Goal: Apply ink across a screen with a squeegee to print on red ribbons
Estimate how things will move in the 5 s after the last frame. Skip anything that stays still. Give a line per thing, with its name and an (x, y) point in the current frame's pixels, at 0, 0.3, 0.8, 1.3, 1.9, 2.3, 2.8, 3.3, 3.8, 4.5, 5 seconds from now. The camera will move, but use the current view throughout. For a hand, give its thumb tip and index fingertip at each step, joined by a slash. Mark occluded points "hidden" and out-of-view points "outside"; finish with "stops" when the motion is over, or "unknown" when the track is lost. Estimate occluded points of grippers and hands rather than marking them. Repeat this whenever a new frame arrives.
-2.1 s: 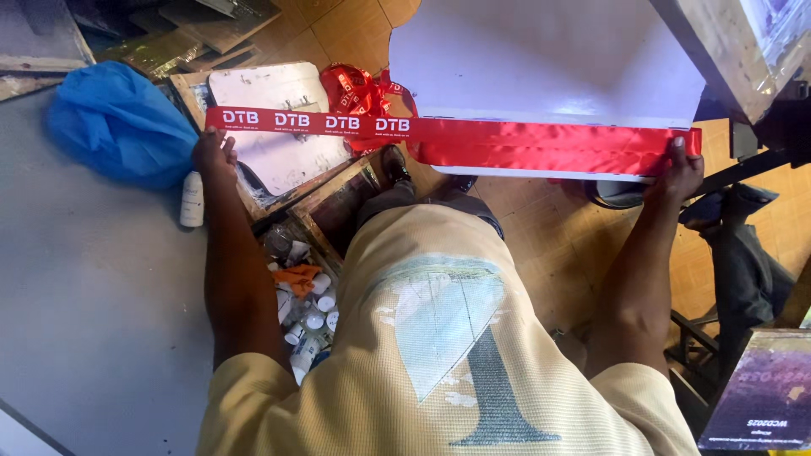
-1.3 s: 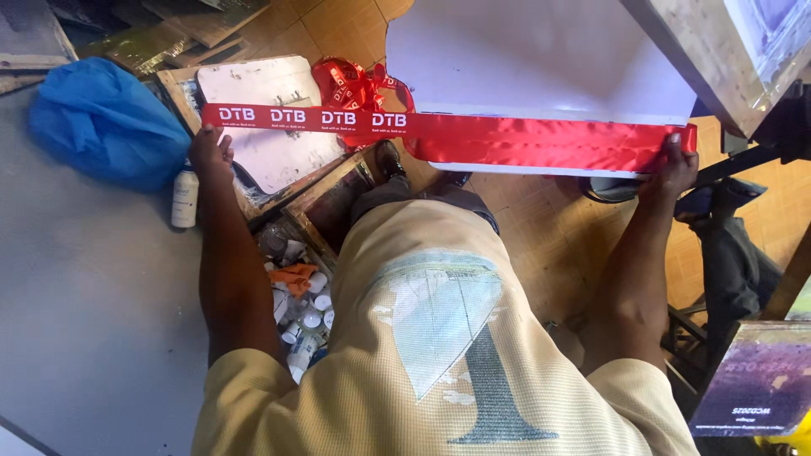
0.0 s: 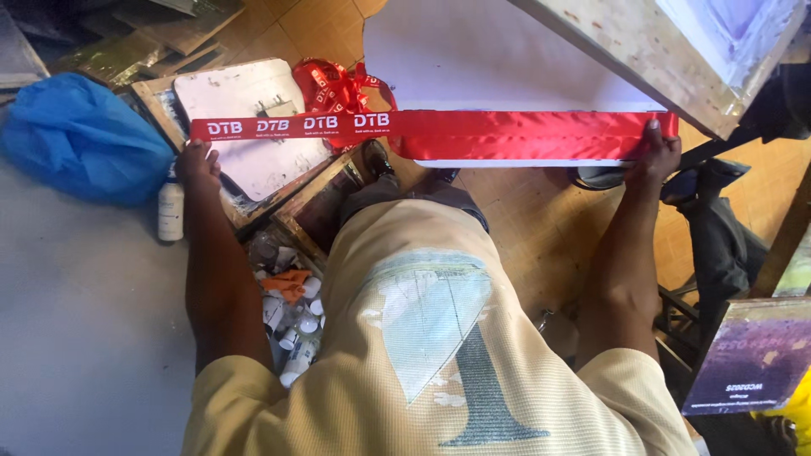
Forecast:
red satin ribbon: (494, 123) (496, 119) (540, 126) (527, 136) (519, 151) hidden hidden hidden hidden hidden hidden
wooden-framed printing screen: (678, 48) (678, 48) (678, 48) (678, 48) outside (622, 44) (535, 82) (509, 70) (496, 76) (483, 84) (480, 91)
small dark squeegee: hidden hidden hidden outside outside outside (677, 56) (610, 125) (607, 122) (469, 125) (532, 149)
left hand: (200, 144)/(205, 141) (214, 143)/(211, 139) (444, 163)/(452, 130) (447, 153)/(436, 127) (430, 151)/(433, 155) (398, 202)/(384, 169) (360, 180)/(368, 172) (370, 172)/(369, 176) (360, 148)/(366, 153) (360, 142)/(355, 134) (356, 144)/(350, 134)
right hand: (653, 121)/(658, 134) (660, 115)/(676, 138) (454, 157)/(462, 136) (566, 166)/(590, 132) (606, 148)/(613, 143) (608, 226)/(611, 204) (670, 52)/(702, 52) (612, 134)/(628, 124) (616, 131)/(627, 121) (487, 144)/(484, 132) (543, 156)/(556, 153)

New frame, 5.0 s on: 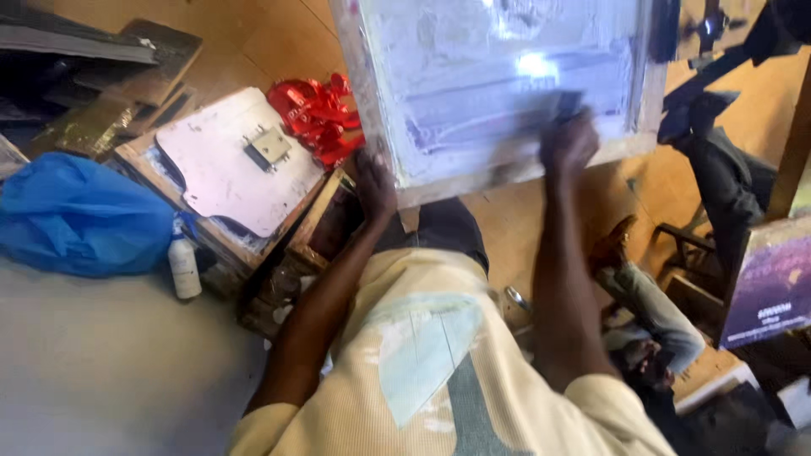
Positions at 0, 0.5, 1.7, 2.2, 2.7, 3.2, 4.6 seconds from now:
wooden-framed printing screen: (504, 70) (509, 61) (512, 53) (507, 49) (517, 27) (550, 26) (552, 2)
small dark squeegee: (558, 117) (419, 128) (405, 109) (545, 52) outside outside hidden
left hand: (378, 152)/(365, 144) (364, 141)/(373, 148) (384, 149)/(387, 166) (382, 147)/(391, 162) (384, 153)/(380, 168) (383, 171)/(379, 165) (397, 142)/(398, 138)
right hand: (563, 122)/(575, 115) (438, 138)/(441, 125) (425, 124)/(432, 115) (543, 52)/(562, 46) outside (447, 239)/(440, 223) (580, 113)/(591, 102)

